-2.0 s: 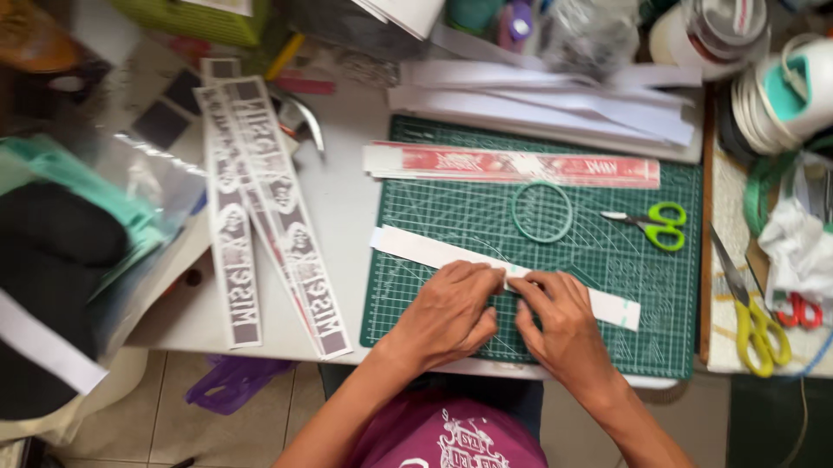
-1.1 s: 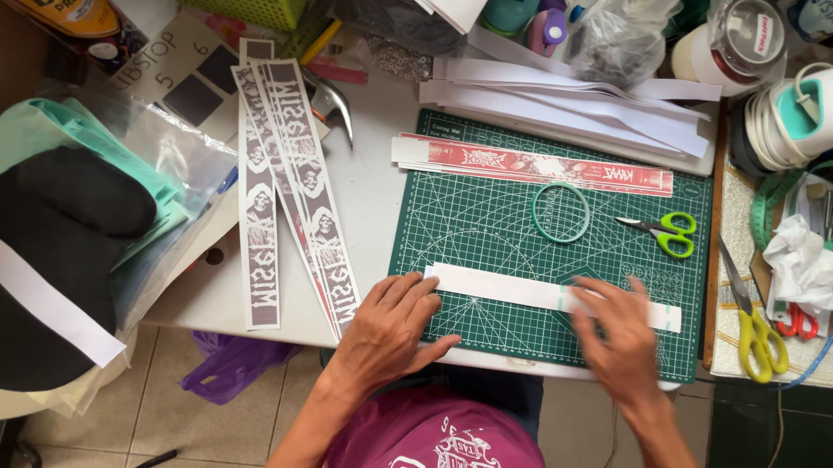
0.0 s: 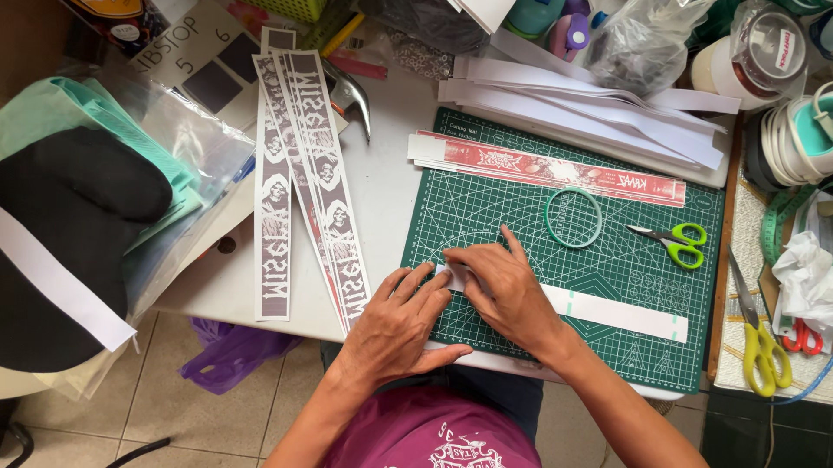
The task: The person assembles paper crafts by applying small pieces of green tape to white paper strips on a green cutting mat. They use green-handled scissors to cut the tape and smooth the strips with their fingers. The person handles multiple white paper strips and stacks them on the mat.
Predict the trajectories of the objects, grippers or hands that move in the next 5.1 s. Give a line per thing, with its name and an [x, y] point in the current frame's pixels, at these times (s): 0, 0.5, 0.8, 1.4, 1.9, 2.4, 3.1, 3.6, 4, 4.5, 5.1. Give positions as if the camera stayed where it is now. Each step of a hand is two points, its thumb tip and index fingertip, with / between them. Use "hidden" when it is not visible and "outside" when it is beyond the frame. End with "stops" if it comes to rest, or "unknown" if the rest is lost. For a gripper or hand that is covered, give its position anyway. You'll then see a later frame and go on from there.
left hand: [470, 350]/[441, 290] [471, 353]/[441, 295] [442, 359]/[414, 322] [431, 332]/[418, 306] [428, 329]/[432, 287] [429, 328]/[433, 289] [424, 330]/[430, 284] [426, 329]/[429, 288] [427, 331]/[428, 298] [422, 336]/[418, 309] [407, 329]/[398, 288]
right hand: [464, 278]/[448, 255] [463, 287]/[446, 252] [456, 302]/[432, 270] [484, 300]/[466, 269] [458, 325]/[442, 296] [444, 304]/[446, 292] [445, 293]/[449, 287] [445, 291]/[450, 284] [454, 309]/[447, 282] [462, 325]/[442, 288] [451, 318]/[437, 275]

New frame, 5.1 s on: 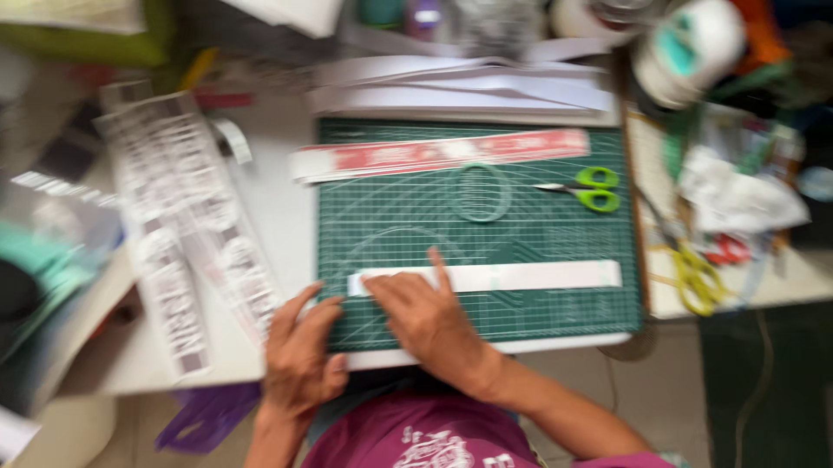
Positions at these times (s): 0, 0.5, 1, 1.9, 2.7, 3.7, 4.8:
white strip with green tape tabs: [484, 278] [481, 282] [466, 311] [463, 296] [437, 152] [430, 142] [432, 162]
left hand: [348, 345]/[333, 306] [415, 348]/[411, 318] [469, 354]/[469, 312] [372, 296]/[388, 247] [315, 146]/[315, 101] [405, 203]/[389, 155] [404, 238]/[391, 190]
right hand: [397, 321]/[369, 283] [509, 350]/[527, 293] [544, 336]/[538, 316] [540, 292]/[525, 271] [529, 148]/[522, 128] [505, 162]/[506, 130] [466, 207]/[464, 169]

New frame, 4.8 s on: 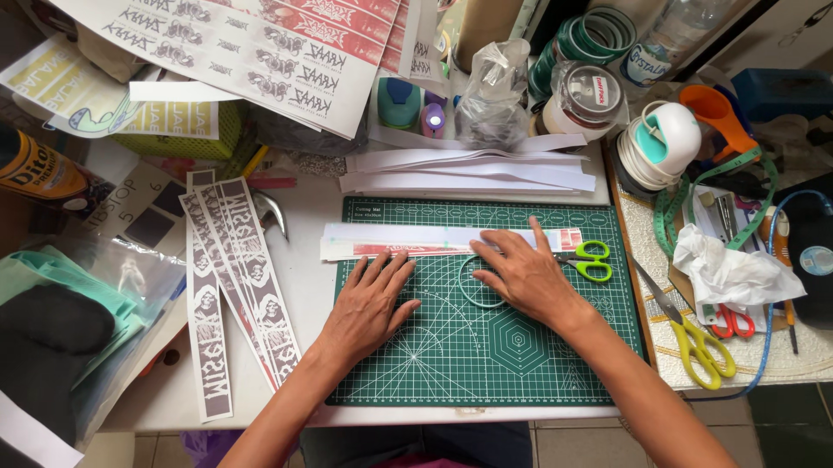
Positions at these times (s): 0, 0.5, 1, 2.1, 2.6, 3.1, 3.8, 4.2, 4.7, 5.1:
white strip with green tape tabs: [442, 237] [447, 219] stops
red printed paper strip: [440, 247] [440, 247] [440, 247] [450, 237] [470, 333] [474, 342] stops
left hand: [419, 303]/[409, 259] [417, 302]/[408, 259] [415, 300]/[403, 256] [396, 273]/[375, 228] [441, 399]/[438, 356] [427, 419]/[415, 365] [402, 420]/[383, 377] [414, 424]/[391, 381] [418, 423]/[398, 378] [404, 433]/[381, 388]
right hand: [477, 276]/[475, 242] [489, 246]/[487, 219] [541, 256]/[538, 234] [542, 244]/[547, 234] [568, 362]/[568, 350] [550, 400]/[571, 363] [559, 414]/[577, 376] [564, 414]/[582, 378] [572, 415]/[587, 381] [569, 422]/[587, 388]

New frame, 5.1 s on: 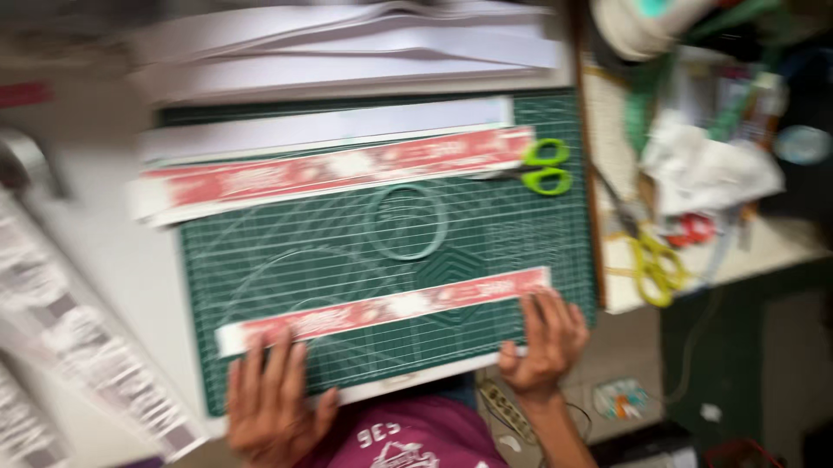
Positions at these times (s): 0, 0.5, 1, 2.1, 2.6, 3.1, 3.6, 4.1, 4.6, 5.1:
plain white strip: hidden hidden hidden hidden hidden hidden hidden [330, 2] [343, 1] [393, 395]
left hand: [331, 382]/[295, 342] [331, 371]/[297, 334] [337, 365]/[308, 324] [348, 375]/[328, 351] [350, 377]/[333, 355] [341, 360]/[315, 342] [346, 349]/[339, 327] [363, 331]/[360, 306] [356, 341]/[347, 313] [364, 366]/[357, 354]
right hand: [509, 339]/[527, 297] [506, 331]/[523, 289] [508, 326]/[525, 284] [492, 369]/[518, 320] [494, 364]/[528, 315] [537, 293]/[544, 270] [480, 31]/[482, 8] outside outside [465, 418]/[452, 402]

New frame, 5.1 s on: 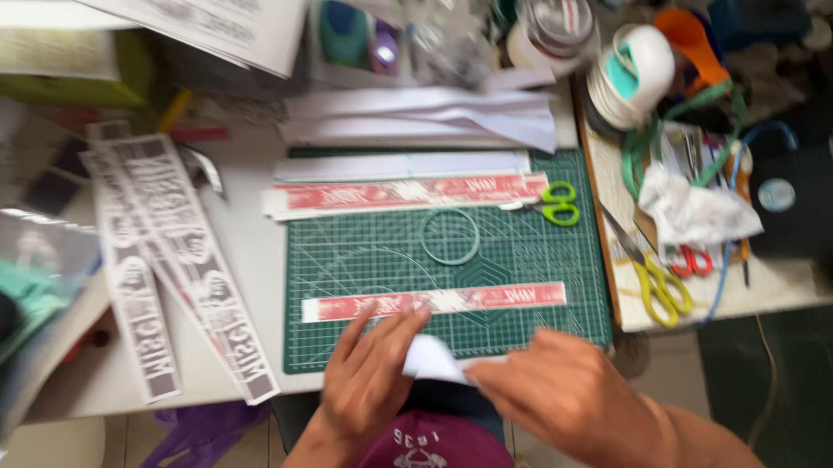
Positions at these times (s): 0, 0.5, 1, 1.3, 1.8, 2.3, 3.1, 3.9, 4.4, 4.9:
plain white strip: [436, 361] [483, 373] [437, 337] [433, 322] [431, 315] [429, 317] [431, 317] [449, 313] stops
left hand: [412, 346]/[413, 311] [355, 398]/[355, 336] [293, 351]/[268, 311] [302, 330]/[268, 296] [306, 322]/[277, 291] [304, 325]/[279, 297] [306, 325]/[280, 296] [301, 329]/[282, 295] [307, 327]/[289, 295] [307, 331]/[292, 307]
right hand: [494, 391]/[483, 371] [577, 374]/[580, 373] [574, 333]/[574, 318] [570, 315]/[572, 302] [561, 307]/[569, 293] [561, 309]/[571, 293] [556, 328]/[558, 313] [578, 337]/[570, 319] [586, 339]/[578, 323] [585, 335]/[578, 321]

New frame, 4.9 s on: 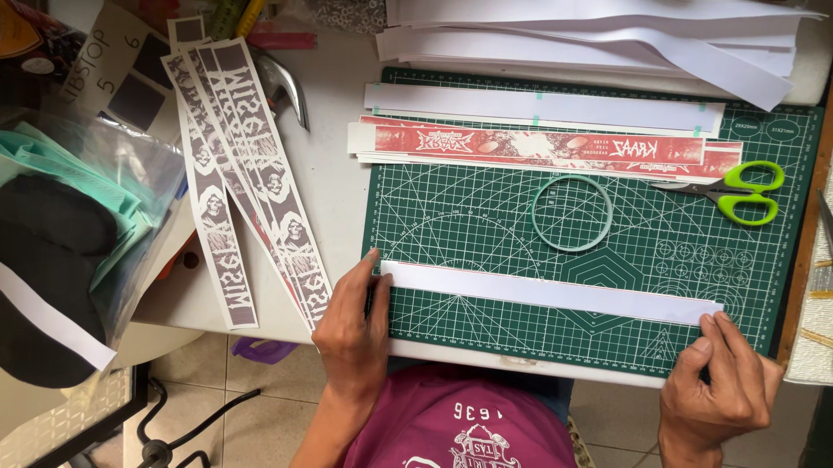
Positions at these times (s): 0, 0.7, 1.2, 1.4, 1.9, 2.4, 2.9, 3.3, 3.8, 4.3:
plain white strip: [544, 291] [546, 294] [546, 294] [543, 294] [526, 297] [524, 297] [532, 296] stops
left hand: [383, 281]/[370, 254] [433, 338]/[418, 295] [431, 333]/[418, 293] [427, 332]/[412, 293] [410, 336]/[395, 297] [406, 337]/[392, 298] [414, 332]/[402, 294] [433, 352]/[423, 311] [545, 377]/[546, 325] [549, 381]/[546, 320]
right hand: [713, 349]/[706, 328] [713, 356]/[708, 328] [717, 352]/[709, 330] [714, 347]/[708, 329] [701, 345]/[704, 322] [702, 342]/[705, 320] [702, 339]/[706, 318] [699, 347]/[703, 324] [589, 331]/[597, 310] [590, 330]/[595, 309]

